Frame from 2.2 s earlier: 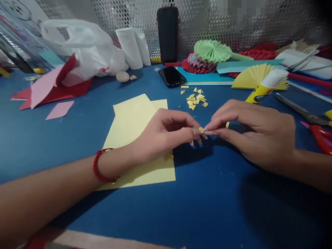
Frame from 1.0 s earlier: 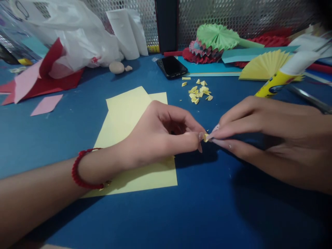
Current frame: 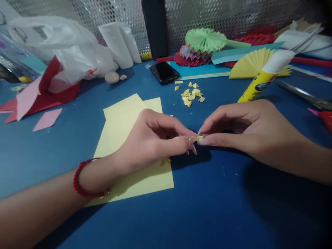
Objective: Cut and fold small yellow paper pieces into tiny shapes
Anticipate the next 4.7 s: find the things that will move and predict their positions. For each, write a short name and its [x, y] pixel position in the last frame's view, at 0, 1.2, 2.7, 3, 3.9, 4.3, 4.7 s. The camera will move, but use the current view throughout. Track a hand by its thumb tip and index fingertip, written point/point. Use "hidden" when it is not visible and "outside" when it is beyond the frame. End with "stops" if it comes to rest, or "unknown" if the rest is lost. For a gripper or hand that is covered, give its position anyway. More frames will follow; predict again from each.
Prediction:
small yellow paper cutout: [199, 138] [199, 144] [202, 159] [208, 160] [198, 140] [198, 146] [204, 159]
small yellow paper cutout: [199, 138] [201, 143] [204, 159] [210, 160] [199, 139] [199, 146] [204, 159]
left hand: [201, 144]/[204, 145] [216, 156]/[199, 149] [219, 155]/[205, 168] [227, 185]/[203, 170] [204, 146]/[191, 162] [215, 134]/[191, 163] [229, 147]/[191, 177]
right hand: [196, 142]/[201, 138] [206, 146]/[206, 157] [214, 150]/[213, 166] [214, 156]/[221, 184] [202, 154]/[206, 167] [194, 168]/[199, 165] [209, 166]/[213, 173]

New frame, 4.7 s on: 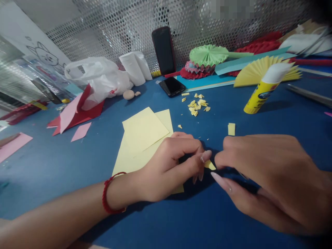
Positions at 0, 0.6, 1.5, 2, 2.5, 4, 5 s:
small yellow paper cutout: [210, 165] [210, 167] hidden hidden [214, 169] [204, 147] [204, 150]
small yellow paper cutout: [210, 165] [211, 167] hidden hidden [215, 169] [218, 202] [218, 202]
left hand: [228, 154]/[199, 181] [230, 151]/[205, 184] [230, 151]/[206, 181] [234, 153]/[203, 182] [230, 155]/[204, 182] [204, 148]/[204, 161] [208, 157]/[197, 158]
right hand: [215, 172]/[221, 179] [219, 173]/[225, 184] [214, 164]/[219, 181] [217, 165]/[224, 182] [220, 164]/[230, 182] [215, 143]/[210, 150] [214, 143]/[230, 146]

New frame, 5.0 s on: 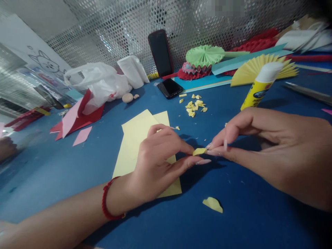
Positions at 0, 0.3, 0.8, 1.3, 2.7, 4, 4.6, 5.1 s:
small yellow paper cutout: [200, 151] [201, 154] [199, 155] [201, 159] [204, 166] [204, 165] [206, 172] [206, 171]
left hand: [204, 158]/[194, 160] [201, 160]/[193, 164] [202, 159]/[193, 163] [202, 158]/[193, 167] [200, 172]/[198, 179] [209, 171]/[199, 168] [213, 186]/[203, 176] [207, 176]/[201, 173]
right hand: [210, 144]/[224, 147] [217, 143]/[222, 150] [217, 149]/[206, 161] [219, 153]/[208, 168] [223, 154]/[223, 172] [222, 155]/[225, 172] [208, 164]/[230, 162] [207, 162]/[225, 152]

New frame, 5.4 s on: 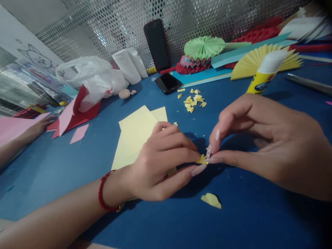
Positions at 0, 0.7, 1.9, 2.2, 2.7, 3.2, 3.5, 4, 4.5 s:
small yellow paper cutout: [203, 160] [204, 156] [203, 151] [202, 149] [201, 148] [201, 154] [200, 160] [202, 164] [200, 129]
left hand: [200, 167]/[202, 167] [196, 163]/[200, 163] [202, 156]/[204, 163] [203, 154]/[202, 160] [201, 154]/[201, 159] [216, 172]/[204, 165] [212, 164]/[203, 168] [214, 171]/[205, 168] [210, 177]/[210, 181]
right hand: [206, 150]/[222, 136] [207, 148]/[215, 138] [204, 152]/[213, 137] [199, 156]/[211, 137] [199, 156]/[210, 142] [200, 152]/[208, 144] [200, 158]/[210, 149] [205, 158]/[214, 150] [214, 162]/[205, 163]

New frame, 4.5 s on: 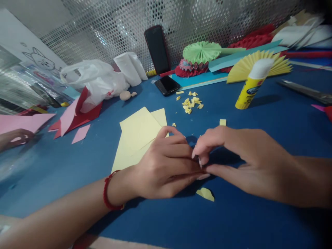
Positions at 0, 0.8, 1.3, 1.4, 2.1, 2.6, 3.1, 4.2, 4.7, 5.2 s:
small yellow paper cutout: [196, 130] [195, 93] [189, 96] hidden hidden hidden hidden hidden hidden hidden
small yellow paper cutout: [205, 194] [205, 194] [205, 194] [205, 194] [205, 194] [206, 173] [206, 163] [206, 165] [205, 156] [199, 143]
left hand: [204, 173]/[204, 177] [199, 90]/[184, 95] [182, 74]/[154, 83] [181, 73]/[154, 99] [190, 123]/[177, 143] [210, 163]/[184, 163] [215, 173]/[203, 173] [214, 170]/[206, 175] [207, 159]/[199, 168] [196, 143]/[197, 157]
right hand: [208, 161]/[199, 160] [250, 246]/outside [221, 203]/[210, 211] [211, 174]/[205, 173] [226, 180]/[208, 189] [208, 174]/[209, 174] [204, 163]/[205, 158] [212, 163]/[205, 158] [203, 155]/[207, 149] [213, 142]/[214, 147]

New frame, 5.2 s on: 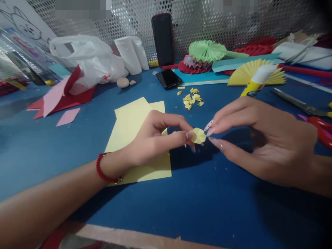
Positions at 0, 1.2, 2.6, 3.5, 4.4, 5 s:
small yellow paper cutout: [198, 136] [199, 136] [196, 138] [197, 138] [197, 143] [198, 141]
left hand: [196, 135]/[196, 148] [207, 139]/[200, 152] [205, 143]/[188, 147] [204, 143]/[187, 147] [203, 143]/[191, 148] [205, 145]/[188, 148]
right hand: [213, 135]/[215, 138] [208, 127]/[219, 129] [211, 132]/[201, 138] [208, 131]/[200, 139] [209, 136]/[206, 148] [210, 130]/[209, 133]

